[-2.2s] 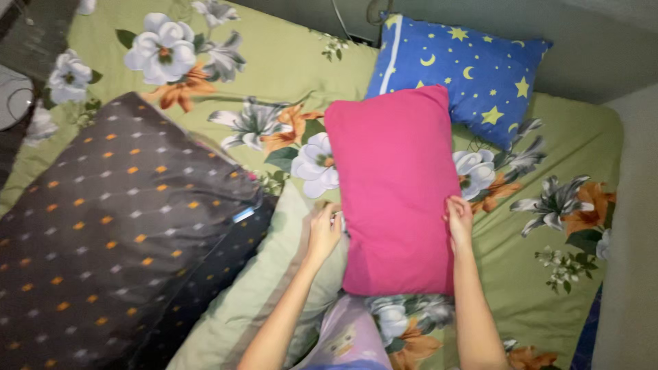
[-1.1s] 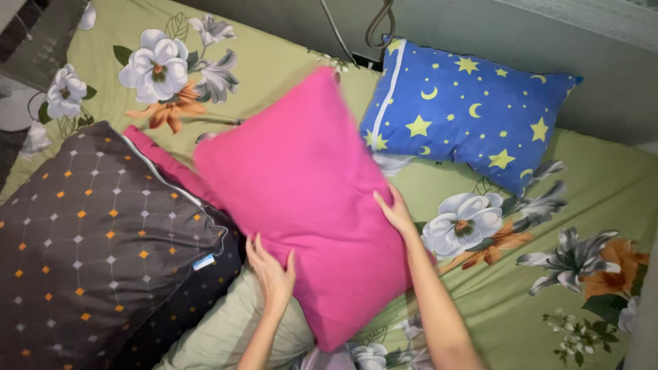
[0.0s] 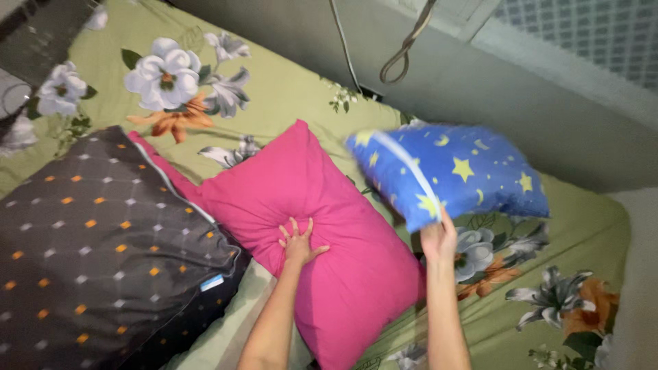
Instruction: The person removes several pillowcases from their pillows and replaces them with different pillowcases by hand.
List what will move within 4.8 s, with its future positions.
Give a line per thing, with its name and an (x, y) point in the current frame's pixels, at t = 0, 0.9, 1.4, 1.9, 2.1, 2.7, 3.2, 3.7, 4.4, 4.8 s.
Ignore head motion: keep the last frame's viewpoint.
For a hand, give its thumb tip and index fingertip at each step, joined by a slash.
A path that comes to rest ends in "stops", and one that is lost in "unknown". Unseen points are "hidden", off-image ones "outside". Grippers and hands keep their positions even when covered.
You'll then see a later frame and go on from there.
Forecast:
pink pillow: (321, 238) (193, 320) stops
blue star-and-moon pillowcase: (452, 173) outside outside outside outside outside outside outside outside outside
left hand: (329, 250)/(311, 220) (210, 339)/(206, 326) (200, 350)/(188, 337) (197, 363)/(188, 350) (199, 352)/(198, 340) (199, 365)/(204, 348) (199, 360)/(204, 353) (192, 341)/(194, 336) outside outside
right hand: (442, 209)/(433, 200) outside (218, 361)/(216, 347) (196, 357)/(201, 350) (185, 364)/(186, 361) outside outside outside outside outside

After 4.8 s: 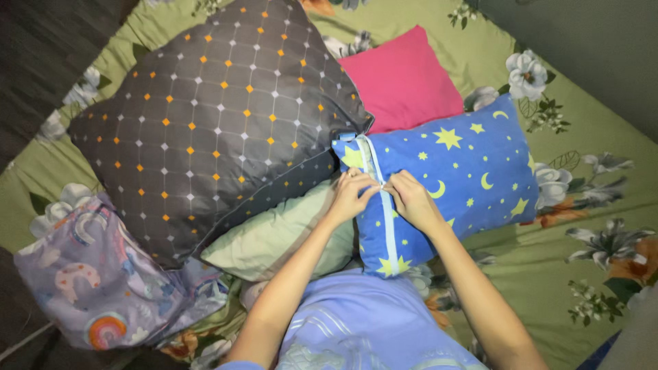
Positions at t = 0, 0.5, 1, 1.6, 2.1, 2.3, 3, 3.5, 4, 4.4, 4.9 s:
blue star-and-moon pillowcase: (442, 180) (438, 176) (437, 172) (434, 164) (433, 175) (436, 177) (462, 169) (514, 125) (485, 114) (420, 239) (446, 230)
pale green pillow: hidden (373, 166) (372, 160) (375, 189) (359, 189) (362, 204) (413, 192) (455, 185) (437, 184) (430, 182) (459, 166)
left hand: (377, 190)/(375, 188) (381, 180)/(377, 187) (396, 188)/(390, 191) (384, 142)/(377, 150) (369, 223)/(331, 201) (367, 261)/(345, 240) (353, 188)/(369, 185) (401, 91)/(413, 90) (386, 119)/(399, 120) (386, 137)/(381, 134) (329, 133)/(331, 106)
right hand: (386, 189)/(391, 189) (392, 206)/(394, 204) (391, 200)/(395, 199) (398, 252)/(389, 241) (387, 221)/(395, 208) (365, 195)/(375, 169) (461, 102)/(465, 98) (579, 168)/(649, 105) (591, 128)/(568, 111) (526, 140)/(507, 142) (641, 157)/(634, 160)

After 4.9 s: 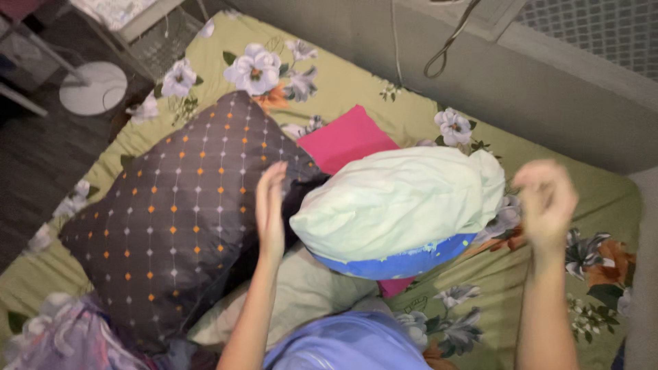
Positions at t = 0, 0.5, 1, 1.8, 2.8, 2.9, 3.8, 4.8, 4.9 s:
blue star-and-moon pillowcase: (401, 263) (376, 229) (367, 223) (372, 224) (376, 211) (376, 219) (369, 208) (405, 144) (391, 142)
pale green pillow: (396, 206) (386, 165) (372, 147) (384, 155) (396, 142) (406, 152) (429, 278) (412, 251) (419, 251)
left hand: (288, 194)/(288, 173) (362, 215)/(343, 206) (355, 211)/(361, 200) (353, 214)/(355, 207) (325, 204)/(327, 209) (329, 201)/(331, 206) (411, 177)/(412, 176) (380, 113)/(384, 98) (354, 115)/(352, 103)
right hand: (523, 178)/(520, 181) (419, 216)/(430, 198) (390, 197)/(391, 184) (434, 184)/(449, 165) (450, 109)/(452, 97) (454, 132)/(458, 116) (445, 220)/(471, 195) (445, 236)/(443, 216) (453, 261)/(447, 243)

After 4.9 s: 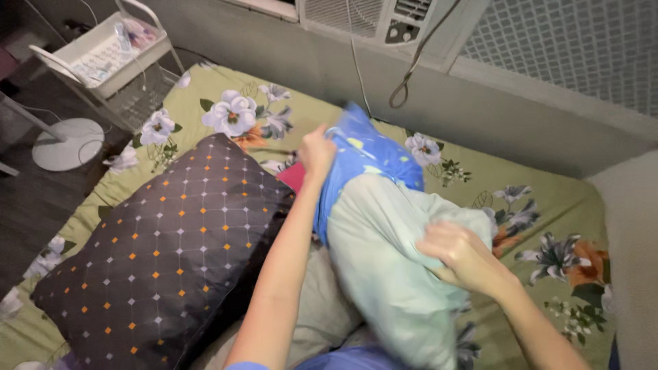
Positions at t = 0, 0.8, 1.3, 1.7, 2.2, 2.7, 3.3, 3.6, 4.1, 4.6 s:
blue star-and-moon pillowcase: (368, 159) (339, 166) (321, 168) (313, 162) (337, 180) (361, 179) (359, 209) (363, 207) (364, 210) (365, 192)
pale green pillow: (401, 262) (407, 241) (401, 226) (397, 222) (445, 242) (414, 254) (419, 279) (415, 277) (415, 281) (407, 270)
left hand: (329, 137)/(326, 126) (412, 203)/(414, 186) (369, 199)/(367, 193) (338, 169)/(341, 167) (314, 159)/(317, 147) (355, 229)/(346, 231) (357, 213)/(354, 213) (371, 238)/(364, 226) (389, 248)/(371, 228) (334, 203)/(328, 184)
right hand: (435, 268)/(427, 251) (380, 240)/(394, 215) (352, 225)/(383, 195) (362, 235)/(367, 222) (445, 284)/(445, 260) (431, 222)/(431, 213) (459, 235)/(483, 228) (368, 277)/(401, 237) (394, 260)/(412, 230) (397, 262)/(387, 243)

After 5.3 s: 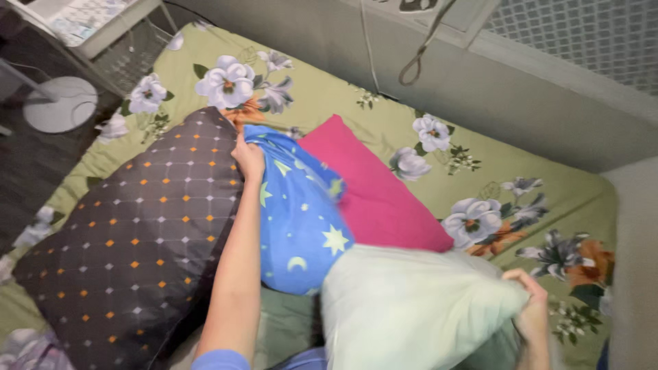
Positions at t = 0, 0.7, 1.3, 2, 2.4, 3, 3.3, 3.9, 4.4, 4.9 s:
blue star-and-moon pillowcase: (296, 214) (321, 245) (279, 310) outside outside outside outside outside stops
pale green pillow: (422, 306) (451, 316) stops
pale green pillow: (283, 324) (283, 324) (283, 324) (283, 324) (283, 324) (283, 324) (283, 324) (283, 324) (283, 324) (300, 299)
left hand: (254, 144)/(249, 134) (260, 226)/(264, 228) outside outside outside (41, 364)/(29, 363) (116, 338)/(101, 330) (99, 342)/(95, 328) (247, 317)/(251, 308) (326, 306)/(293, 268)
right hand: (499, 288)/(500, 280) (337, 230)/(328, 215) (230, 251)/(224, 241) (161, 317)/(173, 314) outside outside outside/(195, 364) (236, 361)/(233, 352) (335, 332)/(332, 320) (496, 367)/(471, 357)

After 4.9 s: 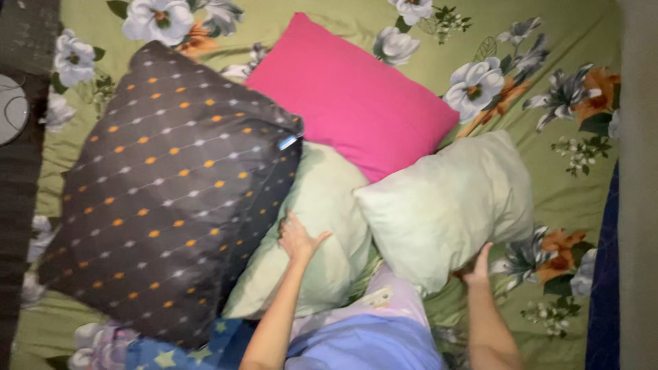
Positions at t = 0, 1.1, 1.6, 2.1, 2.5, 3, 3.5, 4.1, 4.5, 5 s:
pale green pillow: (447, 208) (468, 154) (357, 194) (359, 234) (339, 330) outside outside outside outside outside
pale green pillow: (308, 231) (307, 263) (281, 315) (281, 310) (259, 351) outside outside outside outside outside
left hand: (329, 235)/(286, 210) (306, 332)/(288, 325) (283, 336)/(255, 350) (290, 351)/(274, 353) outside outside outside outside outside outside
right hand: (492, 238)/(467, 238) (536, 183)/(511, 155) (398, 210)/(378, 191) (366, 254)/(348, 234) (354, 356)/(335, 314) outside outside outside outside outside

